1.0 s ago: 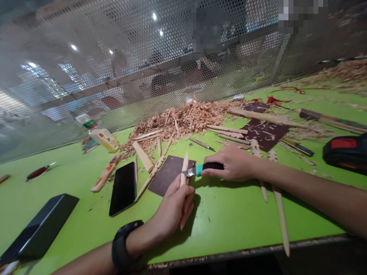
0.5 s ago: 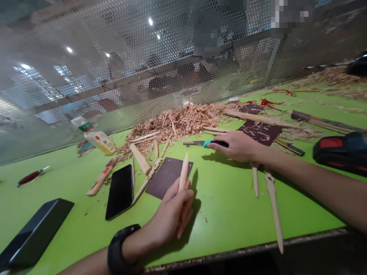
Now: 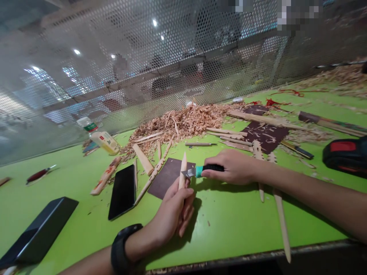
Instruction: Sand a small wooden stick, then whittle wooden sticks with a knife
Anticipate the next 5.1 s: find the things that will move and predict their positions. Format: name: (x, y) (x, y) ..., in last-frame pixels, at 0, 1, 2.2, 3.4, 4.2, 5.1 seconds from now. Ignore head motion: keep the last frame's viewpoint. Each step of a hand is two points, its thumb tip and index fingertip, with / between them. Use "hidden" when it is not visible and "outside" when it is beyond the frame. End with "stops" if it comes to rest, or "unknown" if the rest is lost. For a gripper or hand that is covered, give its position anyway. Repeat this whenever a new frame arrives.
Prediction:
black and teal utility knife: (204, 170) (205, 168) (204, 170) (208, 162) (206, 169) (206, 171)
left hand: (197, 186)/(191, 189) (199, 181)/(193, 185) (200, 181)/(192, 206) (182, 174)/(191, 186) (187, 173)/(189, 194) (186, 172)/(187, 199)
right hand: (200, 175)/(208, 174) (201, 173)/(209, 172) (200, 176)/(207, 176) (206, 168)/(210, 169) (203, 175)/(213, 176) (202, 179)/(208, 176)

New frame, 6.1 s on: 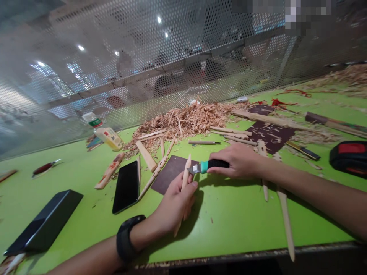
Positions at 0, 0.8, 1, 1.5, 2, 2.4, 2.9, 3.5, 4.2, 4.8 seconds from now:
pointed wooden stick: (184, 187) (181, 185) (182, 185) (184, 188) (186, 190) (191, 194) (184, 185) (185, 180) (186, 183) (190, 186)
black and teal utility knife: (209, 165) (205, 171) (205, 171) (208, 162) (206, 176) (218, 147) (208, 168) (208, 164) (207, 172) (210, 148)
left hand: (205, 179)/(191, 185) (201, 178)/(191, 181) (201, 178)/(192, 180) (201, 180)/(193, 184) (199, 179)/(197, 183) (205, 190)/(200, 194) (198, 175)/(191, 185) (190, 168)/(191, 178) (203, 183)/(192, 185) (204, 185)/(198, 190)
right hand: (206, 172)/(212, 168) (202, 178)/(209, 174) (200, 179)/(210, 175) (205, 166)/(210, 166) (204, 184)/(208, 179) (212, 150)/(216, 150) (205, 173)/(212, 172) (205, 169)/(210, 170) (203, 179)/(209, 177) (209, 154)/(212, 155)

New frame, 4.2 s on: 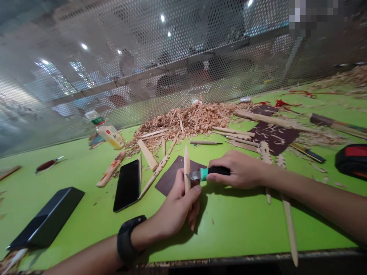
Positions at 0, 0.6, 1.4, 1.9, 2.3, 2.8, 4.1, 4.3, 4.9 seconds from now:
pointed wooden stick: (188, 183) (192, 186) (189, 180) (189, 185) (193, 188) (188, 187) (190, 183) stops
black and teal utility knife: (209, 173) (212, 148) (210, 162) (209, 173) (215, 147) (208, 172) (210, 171) (210, 164) (209, 175)
left hand: (205, 184)/(193, 185) (206, 185)/(199, 191) (202, 175)/(201, 180) (208, 183)/(201, 181) (205, 192)/(199, 192) (201, 183)/(196, 183) (209, 191)/(205, 181) (208, 194)/(203, 181) (209, 190)/(204, 176)
right hand: (205, 180)/(211, 178) (211, 154)/(214, 155) (206, 166)/(214, 167) (205, 180)/(210, 178) (212, 154)/(213, 152) (205, 178)/(209, 177) (207, 180)/(211, 176) (209, 167)/(211, 165) (206, 182)/(210, 178)

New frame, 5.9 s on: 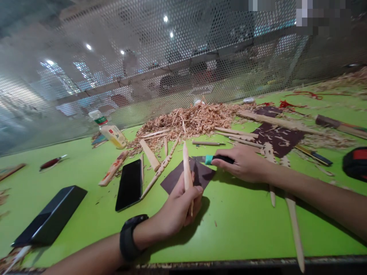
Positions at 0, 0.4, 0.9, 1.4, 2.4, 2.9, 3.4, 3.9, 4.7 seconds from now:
pointed wooden stick: (188, 179) (188, 178) (188, 178) (190, 180) (189, 179) (194, 183) (199, 178) (200, 162) (185, 154)
black and teal utility knife: (213, 160) (212, 171) (212, 172) (212, 176) (209, 174) (221, 149) (222, 142) (233, 131) (222, 142)
left hand: (206, 186)/(197, 183) (206, 188)/(196, 186) (208, 189)/(199, 182) (212, 192)/(203, 178) (212, 188)/(205, 173) (211, 194)/(207, 188) (212, 196)/(199, 201) (201, 171)/(195, 177) (189, 157)/(185, 156)
right hand: (209, 164)/(214, 166) (209, 176)/(213, 175) (210, 178)/(214, 177) (210, 184)/(211, 178) (207, 180)/(210, 176) (217, 152)/(218, 150) (210, 151)/(209, 154) (219, 138)/(220, 144) (210, 154)/(215, 158)

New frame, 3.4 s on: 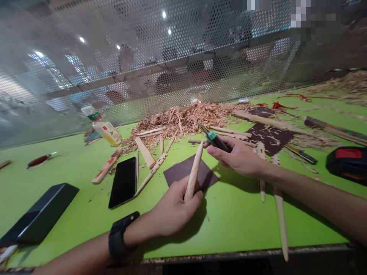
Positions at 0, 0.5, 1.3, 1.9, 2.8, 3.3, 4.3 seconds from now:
pointed wooden stick: (193, 176) (194, 160) (179, 152) (178, 168) (183, 170) (183, 168) (189, 168)
black and teal utility knife: (216, 141) (226, 129) (216, 141) (208, 157) (204, 169) (204, 160) (228, 125)
left hand: (205, 193)/(192, 198) (195, 169)/(189, 175) (183, 154)/(180, 154) (178, 155)/(187, 169) (187, 159)/(185, 187) (186, 160)/(186, 176) (189, 165)/(187, 189)
right hand: (204, 149)/(204, 152) (213, 136)/(215, 142) (205, 152)/(209, 157) (200, 165)/(204, 167) (203, 175)/(198, 169) (204, 166)/(201, 161) (221, 130)/(220, 127)

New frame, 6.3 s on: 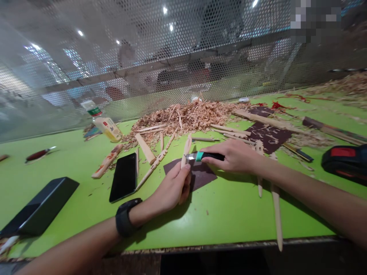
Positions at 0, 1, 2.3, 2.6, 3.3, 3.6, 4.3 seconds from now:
left hand: (194, 162)/(186, 174) (194, 163)/(192, 172) (189, 161)/(186, 172) (199, 166)/(190, 173) (194, 167)/(186, 182) (193, 167)/(184, 179) (195, 163)/(188, 175)
right hand: (203, 160)/(197, 154) (201, 161)/(197, 153) (202, 160)/(201, 160) (200, 166)/(197, 165) (204, 167)/(197, 161) (203, 163)/(198, 157) (202, 164)/(199, 161)

